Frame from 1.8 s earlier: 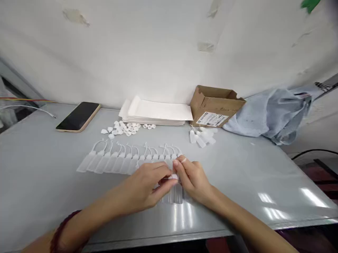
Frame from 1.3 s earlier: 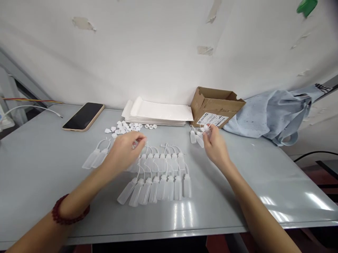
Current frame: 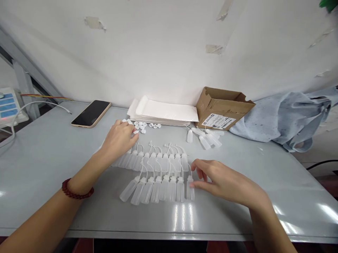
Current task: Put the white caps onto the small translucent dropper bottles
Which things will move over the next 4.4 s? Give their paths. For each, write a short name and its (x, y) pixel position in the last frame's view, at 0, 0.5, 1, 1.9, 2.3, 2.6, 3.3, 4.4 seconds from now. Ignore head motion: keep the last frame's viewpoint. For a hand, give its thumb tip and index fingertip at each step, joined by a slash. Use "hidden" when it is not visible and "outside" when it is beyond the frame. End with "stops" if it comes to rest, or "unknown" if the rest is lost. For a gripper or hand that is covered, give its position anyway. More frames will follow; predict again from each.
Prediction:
small translucent dropper bottle: (191, 188) (191, 189) (199, 191) (188, 160) (187, 155) (184, 162) (183, 162) (184, 170)
small white cap: hidden (136, 132) (144, 135) (180, 165) (174, 159) (175, 160) (174, 156) (176, 164)
left hand: (137, 133)/(135, 134) (137, 133)/(135, 134) (147, 135)/(144, 138) (180, 168)/(181, 166) (174, 160)/(174, 158) (174, 159)/(175, 159) (175, 155)/(175, 157) (176, 162)/(176, 162)
right hand: (192, 182)/(195, 179) (191, 209)/(192, 192) (206, 202)/(201, 191) (185, 167)/(182, 159) (183, 157)/(181, 151) (176, 168)/(182, 149) (173, 168)/(174, 153) (172, 171)/(176, 164)

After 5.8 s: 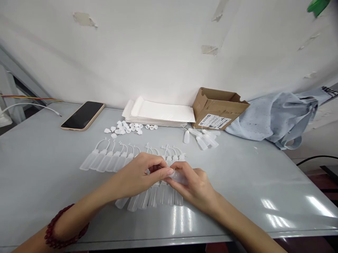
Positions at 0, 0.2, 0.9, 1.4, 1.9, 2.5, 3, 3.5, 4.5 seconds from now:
small translucent dropper bottle: (180, 176) (179, 175) (183, 172) (178, 173) (175, 172) (177, 173) (183, 159) (203, 141) (202, 145)
small white cap: (172, 172) (169, 171) (173, 167) (170, 170) (170, 168) (172, 172) (180, 156) (199, 136) (199, 136)
left hand: (171, 170)/(166, 183) (171, 173)/(174, 175) (174, 169)/(175, 152) (170, 169)/(168, 172) (173, 168)/(168, 176) (172, 173)/(171, 177) (163, 156)/(164, 160) (139, 135)/(144, 133) (139, 137)/(142, 137)
right hand: (167, 178)/(171, 171) (169, 177)/(170, 169) (172, 172)/(175, 169) (172, 172)/(172, 167) (176, 170)/(171, 169) (177, 171)/(170, 168) (180, 160)/(176, 153) (197, 141)/(194, 130) (200, 139)/(199, 140)

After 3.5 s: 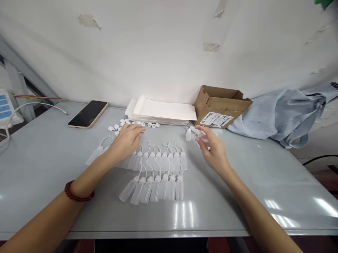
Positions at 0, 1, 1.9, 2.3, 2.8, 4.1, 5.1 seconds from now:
small translucent dropper bottle: (204, 138) (202, 141) (180, 157) (183, 153) (202, 133) (195, 130) (195, 130)
small white cap: (200, 134) (200, 133) (177, 153) (179, 147) (201, 128) hidden hidden
small translucent dropper bottle: (184, 161) (184, 161) (184, 161) (184, 161) (184, 161) (183, 161) (187, 152)
small white cap: hidden (140, 134) hidden hidden (151, 143) (153, 142) (166, 154)
left hand: (141, 133)/(146, 131) (141, 134)/(144, 134) (175, 151)/(166, 169) (165, 137)/(168, 157) (158, 142)/(156, 133) (157, 144)/(162, 152) (169, 154)/(172, 151)
right hand: (198, 138)/(196, 128) (201, 136)/(200, 137) (181, 153)/(176, 165) (184, 147)/(177, 156) (201, 133)/(200, 125) (188, 173)/(182, 155) (184, 156)/(181, 146)

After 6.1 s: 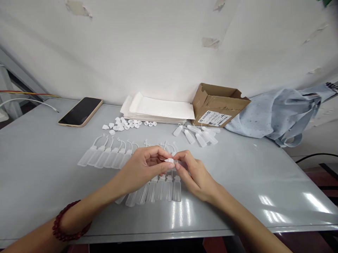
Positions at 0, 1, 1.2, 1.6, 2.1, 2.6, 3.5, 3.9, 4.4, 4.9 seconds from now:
small translucent dropper bottle: (180, 164) (184, 168) (184, 170) (183, 169) (178, 170) (180, 172) (180, 175) (178, 172) (181, 176) (177, 163)
small white cap: (170, 162) (174, 167) (176, 168) (173, 167) (173, 167) (175, 168) (175, 173) (175, 169) (177, 175) (169, 161)
left hand: (175, 164)/(173, 164) (178, 167)/(178, 169) (179, 170)/(178, 171) (176, 169)/(175, 170) (176, 168)/(177, 173) (173, 170)/(178, 171) (174, 176)/(176, 179) (176, 170)/(175, 175) (173, 177)/(175, 182) (172, 164)/(171, 168)
right hand: (177, 165)/(174, 164) (181, 172)/(178, 169) (181, 174)/(179, 170) (180, 173)/(177, 156) (176, 159)/(178, 173) (179, 159)/(179, 172) (176, 158)/(172, 161) (180, 159)/(176, 155) (178, 158)/(173, 161) (178, 155)/(175, 156)

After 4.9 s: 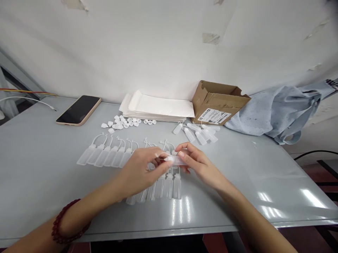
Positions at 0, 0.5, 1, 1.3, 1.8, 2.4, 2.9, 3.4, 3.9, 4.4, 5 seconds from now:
small translucent dropper bottle: (177, 161) (200, 128) hidden hidden hidden hidden hidden hidden hidden hidden hidden
small white cap: (169, 160) (194, 126) hidden hidden hidden hidden hidden hidden hidden hidden hidden
small translucent dropper bottle: (177, 187) (177, 187) (177, 187) (177, 187) (177, 187) (178, 187) (187, 184) (184, 163) (181, 164) (180, 166) (180, 170)
small white cap: (111, 130) (111, 130) (111, 130) (111, 130) (112, 132) (119, 125) (139, 134) (171, 160) (171, 160) (171, 161) (173, 168)
left hand: (172, 162)/(171, 166) (127, 124)/(130, 125) (107, 123)/(109, 124) (110, 126)/(112, 128) (113, 128)/(112, 131) (123, 122)/(120, 127) (140, 130)/(137, 134) (170, 155)/(168, 162) (171, 155)/(168, 161) (173, 159)/(170, 161) (170, 167)/(172, 172)
right hand: (178, 153)/(176, 154) (201, 132)/(204, 131) (198, 138)/(198, 138) (194, 143)/(194, 145) (186, 155)/(189, 160) (180, 213)/(178, 177) (197, 197)/(182, 176) (189, 172)/(178, 160) (181, 170)/(173, 160) (177, 171)/(172, 155) (172, 174)/(173, 159)

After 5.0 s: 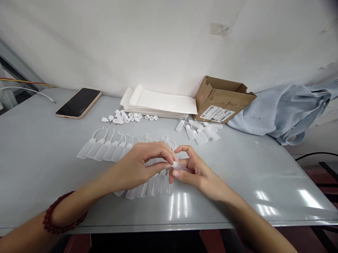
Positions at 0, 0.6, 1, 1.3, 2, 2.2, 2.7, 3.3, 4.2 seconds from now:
small translucent dropper bottle: (182, 167) (182, 168) (183, 167) (182, 167) (182, 168) (183, 168) (182, 173) (180, 160) (178, 161)
small white cap: (175, 165) (175, 165) (175, 163) (174, 163) (173, 164) (175, 163) (175, 170) (170, 158) (171, 158)
left hand: (171, 164)/(173, 168) (175, 165)/(180, 162) (175, 162)/(174, 161) (173, 162)/(177, 163) (173, 164)/(175, 168) (174, 163)/(176, 165) (177, 174)/(176, 174) (174, 159)/(170, 166) (171, 159)/(171, 161)
right hand: (172, 171)/(174, 156) (172, 172)/(174, 160) (171, 171)/(174, 159) (172, 169)/(175, 157) (173, 170)/(176, 160) (174, 170)/(178, 160) (177, 161)/(175, 159) (176, 164)/(172, 159) (177, 155)/(176, 172)

